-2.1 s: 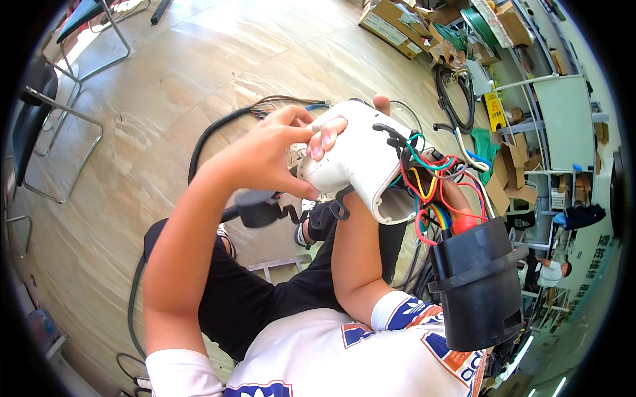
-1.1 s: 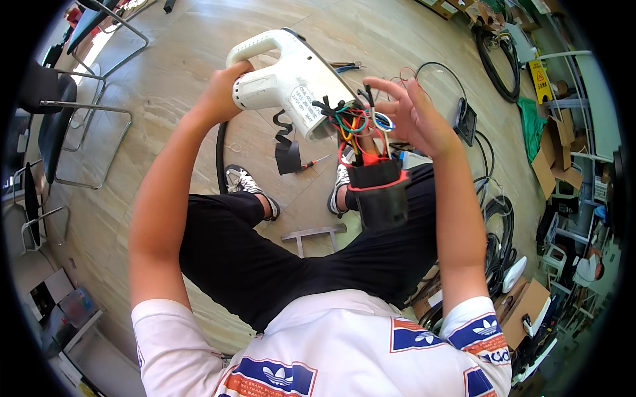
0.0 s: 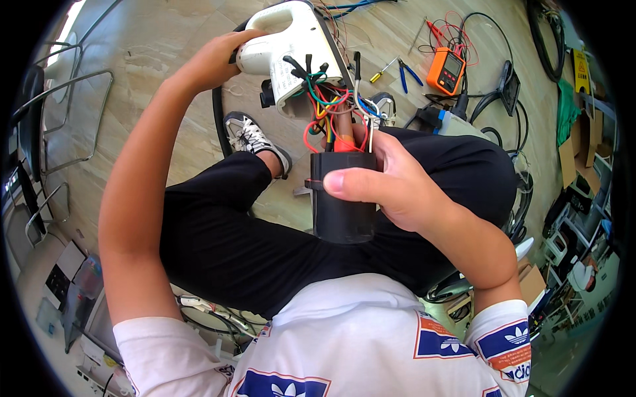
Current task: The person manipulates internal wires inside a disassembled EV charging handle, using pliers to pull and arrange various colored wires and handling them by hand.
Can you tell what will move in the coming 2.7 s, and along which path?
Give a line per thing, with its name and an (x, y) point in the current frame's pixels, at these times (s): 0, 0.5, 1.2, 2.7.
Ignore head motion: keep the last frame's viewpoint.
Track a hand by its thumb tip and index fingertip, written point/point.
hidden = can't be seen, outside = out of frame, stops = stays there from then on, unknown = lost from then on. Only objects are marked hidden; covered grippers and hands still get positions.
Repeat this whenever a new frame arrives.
white EV charging handle with black plug head: (303, 67) (314, 80) (315, 80) (271, 68)
left hand: (246, 57)/(262, 32) (314, 148)/(303, 153) (300, 133)/(298, 152) (272, 102)/(268, 113)
right hand: (328, 187)/(314, 139) (317, 193)/(319, 156) (304, 176)/(319, 152) (269, 127)/(278, 110)

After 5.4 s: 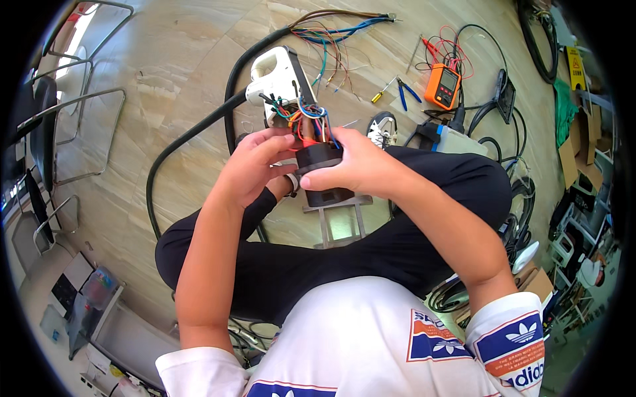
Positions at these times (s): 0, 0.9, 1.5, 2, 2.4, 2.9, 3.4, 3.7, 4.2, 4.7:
white EV charging handle with black plug head: (285, 91) (279, 135) (281, 145) (262, 144) (242, 129) (213, 134) (227, 126) (230, 123) (234, 118) (236, 119)
thin brown wire ends: (336, 65) (336, 65) (336, 65) (336, 65) (336, 65) (336, 65) (336, 65) (337, 74) (337, 74) (333, 78)
left hand: (289, 136)/(298, 133) (243, 116)/(251, 122) (261, 120)/(271, 118) (262, 130)/(241, 97) (238, 112)/(230, 86) (209, 117)/(210, 96) (229, 118)/(219, 123) unknown
right hand: (305, 185)/(308, 151) (318, 238)/(329, 195) (320, 249)/(325, 195) (300, 250)/(306, 187) (277, 250)/(289, 186) (310, 103)/(306, 116) (320, 84)/(314, 85) (319, 85)/(315, 86) (323, 86)/(322, 90) (321, 91)/(319, 96)

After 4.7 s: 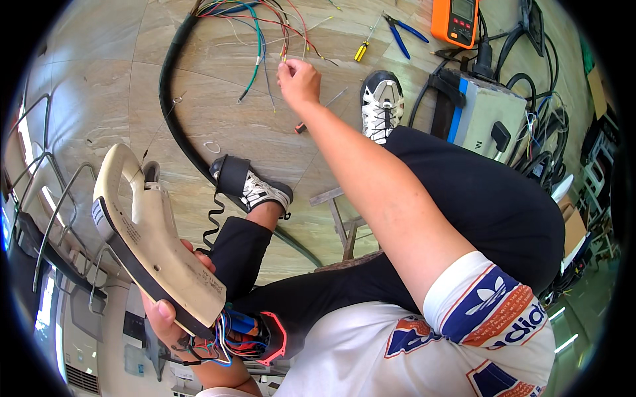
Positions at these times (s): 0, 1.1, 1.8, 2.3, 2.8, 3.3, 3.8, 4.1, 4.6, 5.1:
white EV charging handle with black plug head: (167, 266) (171, 265) (172, 270) (170, 268) (179, 276) (160, 269) (139, 315) (146, 357) (169, 389) (194, 395)
thin brown wire ends: (284, 50) (288, 38) (222, 19) (243, 12) (290, 33) stops
left hand: (160, 306)/(165, 236) (168, 302)/(158, 230) (174, 300)/(149, 225) (173, 299)/(151, 226) (170, 297)/(142, 217) (138, 302)/(110, 223) (120, 332)/(104, 287) (123, 346)/(106, 301) (171, 391)/(132, 349) (203, 396)/(165, 360)
right hand: (281, 64)/(281, 70) (288, 49)/(293, 46) (240, 32)/(232, 23) (255, 30)/(247, 21) (312, 35)/(339, 23) (220, 36)/outside (259, 340)/(198, 378) (230, 364)/outside (233, 373)/outside outside

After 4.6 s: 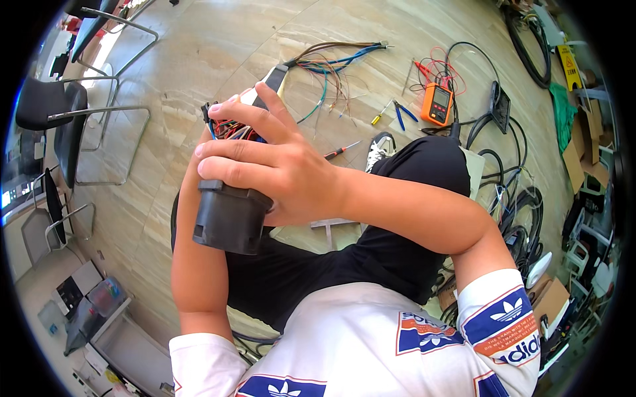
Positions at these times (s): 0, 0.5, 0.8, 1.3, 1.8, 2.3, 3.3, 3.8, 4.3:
white EV charging handle with black plug head: (253, 107) (276, 111) (295, 105) (293, 105) (342, 98) (348, 103) (340, 104) (349, 109) (364, 119)
left hand: (235, 121)/(244, 94) (238, 156)/(241, 123) (252, 164)/(250, 133) (300, 121)/(290, 99) (309, 128)/(295, 106) (310, 133)/(297, 103) (305, 131)/(295, 101) (309, 128)/(295, 101) (319, 148)/(308, 119)
right hand: (247, 202)/(208, 180) (236, 232)/(201, 200) (242, 240)/(214, 191) (313, 141)/(346, 6) (337, 131)/(370, 2) (342, 143)/(378, 10) (339, 139)/(360, 20) (346, 144)/(356, 29) (360, 144)/(383, 35)

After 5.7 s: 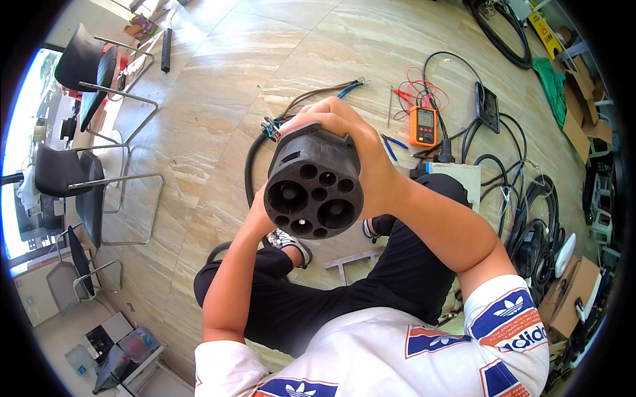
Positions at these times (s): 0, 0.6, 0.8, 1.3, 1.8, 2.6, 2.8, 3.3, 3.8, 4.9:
white EV charging handle with black plug head: (311, 181) (317, 179) (321, 175) (327, 168) (325, 169) (307, 175) (308, 175) (306, 171) (257, 169) (234, 224)
left hand: (298, 203)/(290, 177) (301, 199)/(291, 171) (302, 196)/(291, 169) (306, 199)/(294, 176) (306, 199)/(293, 176) (287, 187)/(277, 164) (287, 187)/(275, 164) (286, 186)/(275, 166) (239, 166)/(226, 160) (208, 191)/(197, 179)
right hand: (297, 207)/(286, 135) (301, 204)/(291, 133) (302, 203)/(294, 122) (306, 201)/(295, 120) (306, 201)/(294, 121) (291, 202)/(302, 115) (287, 201)/(293, 120) (289, 206)/(293, 122) (331, 259)/(310, 140) (327, 296)/(287, 243)

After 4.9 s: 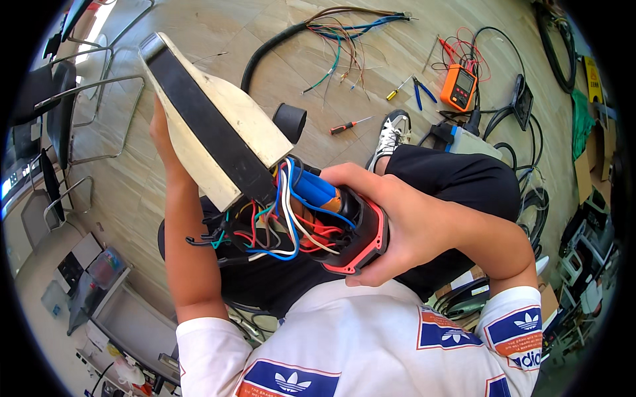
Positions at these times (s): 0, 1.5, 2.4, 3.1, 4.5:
white EV charging handle with black plug head: (229, 144) (279, 109) (280, 107) (274, 108) (289, 100)
left hand: (195, 92)/(183, 74) (299, 196)/(312, 178) (303, 193)/(314, 180) (321, 190)/(318, 179) (293, 144)/(297, 138)
right hand: (353, 272)/(312, 187) (337, 227)/(322, 156) (341, 229)/(325, 160) (358, 221)/(336, 163) (335, 218)/(325, 157)

